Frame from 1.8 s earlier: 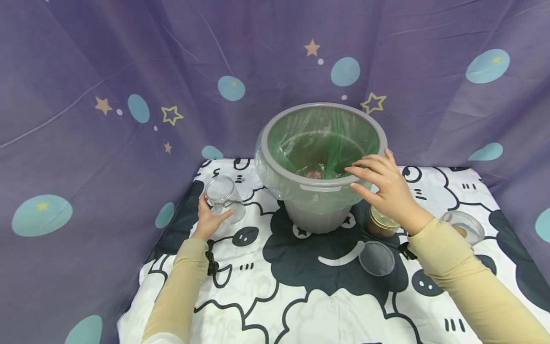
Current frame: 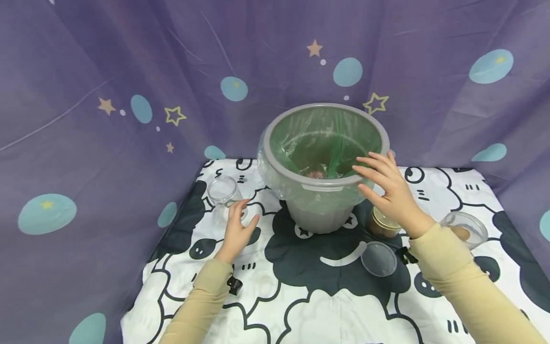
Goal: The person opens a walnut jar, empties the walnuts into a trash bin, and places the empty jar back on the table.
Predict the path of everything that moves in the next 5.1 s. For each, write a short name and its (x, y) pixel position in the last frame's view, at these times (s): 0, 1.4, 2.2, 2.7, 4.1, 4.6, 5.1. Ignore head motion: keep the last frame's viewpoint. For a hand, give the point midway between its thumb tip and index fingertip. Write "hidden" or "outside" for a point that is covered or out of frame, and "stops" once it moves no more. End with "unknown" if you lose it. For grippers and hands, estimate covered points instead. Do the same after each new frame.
clear plastic walnut jar: (464, 230) (452, 235) (456, 236) (456, 235) (437, 234) (401, 247) (383, 250)
clear round jar lid: (467, 227) (461, 230) (464, 231) (464, 230) (439, 229) (401, 244) (382, 247)
left hand: (248, 207) (303, 236) (340, 241) (357, 238) (371, 233) (379, 242) (379, 255)
right hand: (349, 176) (458, 215) (472, 228) (451, 232) (430, 232) (393, 247) (377, 249)

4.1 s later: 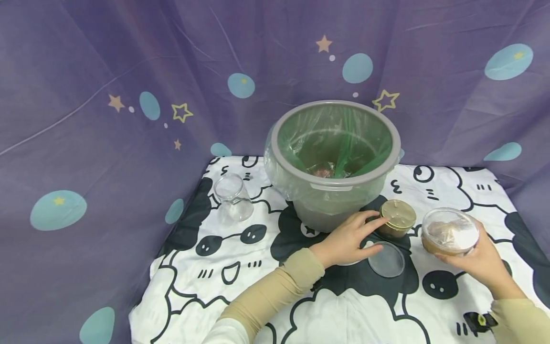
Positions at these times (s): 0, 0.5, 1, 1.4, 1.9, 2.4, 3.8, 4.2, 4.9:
clear plastic walnut jar: (448, 235) (411, 248) (392, 251) (389, 251) (387, 250) (387, 251) (373, 247) (373, 254) (374, 254)
clear round jar lid: (450, 230) (411, 245) (391, 248) (387, 248) (386, 248) (385, 248) (367, 243) (365, 251) (363, 250)
left hand: (380, 234) (388, 243) (387, 255) (386, 259) (387, 261) (388, 263) (371, 246) (363, 262) (364, 256)
right hand: (440, 233) (402, 247) (386, 249) (379, 249) (376, 248) (372, 247) (360, 246) (362, 251) (361, 253)

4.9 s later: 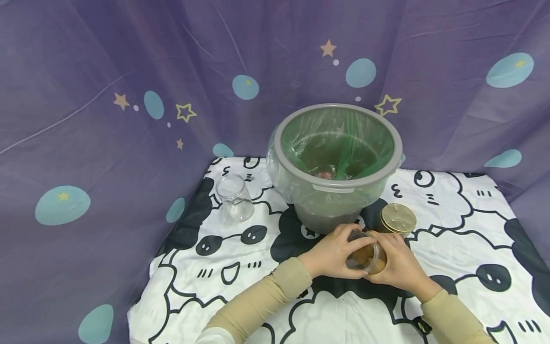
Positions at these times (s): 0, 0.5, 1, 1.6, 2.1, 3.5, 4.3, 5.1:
clear round jar lid: (363, 252) (366, 251) (362, 255) (360, 253) (361, 253) (358, 253) (358, 253) (347, 250)
left hand: (364, 258) (365, 250) (361, 266) (361, 258) (360, 247) (357, 262) (357, 251) (348, 247)

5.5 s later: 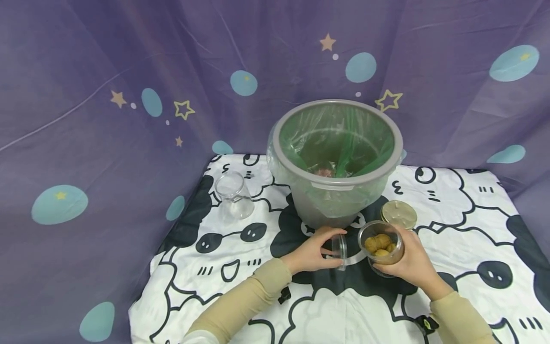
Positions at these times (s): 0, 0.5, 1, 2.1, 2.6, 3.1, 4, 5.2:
clear plastic walnut jar: (382, 245) (385, 244) (385, 244) (386, 244) (386, 244) (387, 242) (390, 242) (405, 227)
clear round jar lid: (339, 251) (334, 257) (327, 260) (324, 265) stops
left hand: (339, 247) (331, 254) (324, 258) (319, 259) (306, 236) (281, 207) (271, 158) (307, 166)
right hand: (373, 247) (377, 246) (376, 246) (377, 246) (377, 246) (378, 245) (381, 243) (396, 230)

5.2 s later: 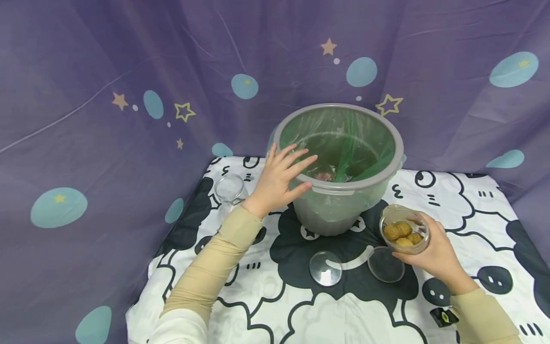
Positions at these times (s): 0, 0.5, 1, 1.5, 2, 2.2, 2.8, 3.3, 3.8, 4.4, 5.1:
clear plastic walnut jar: (405, 231) (440, 196) (439, 163) (421, 144) (410, 139) (408, 140) (400, 137) (391, 135) (385, 135) stops
right hand: (396, 234) (425, 200) (427, 171) (418, 149) (407, 144) (406, 144) (398, 138) (390, 131) (384, 129) (378, 135) (377, 134)

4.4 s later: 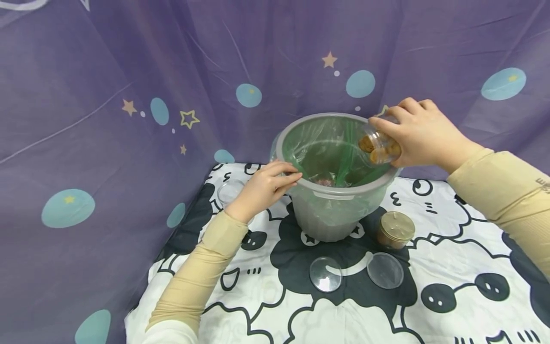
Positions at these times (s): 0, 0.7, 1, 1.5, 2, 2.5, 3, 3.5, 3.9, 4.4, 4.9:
clear plastic walnut jar: (382, 140) (381, 141) (381, 142) (383, 139) (383, 140) (385, 141) (389, 137) (381, 134) (377, 125) (371, 142) (375, 123)
right hand: (376, 143) (376, 141) (375, 141) (375, 138) (375, 139) (380, 137) (387, 136) (377, 131) (351, 136) (362, 138) (368, 127)

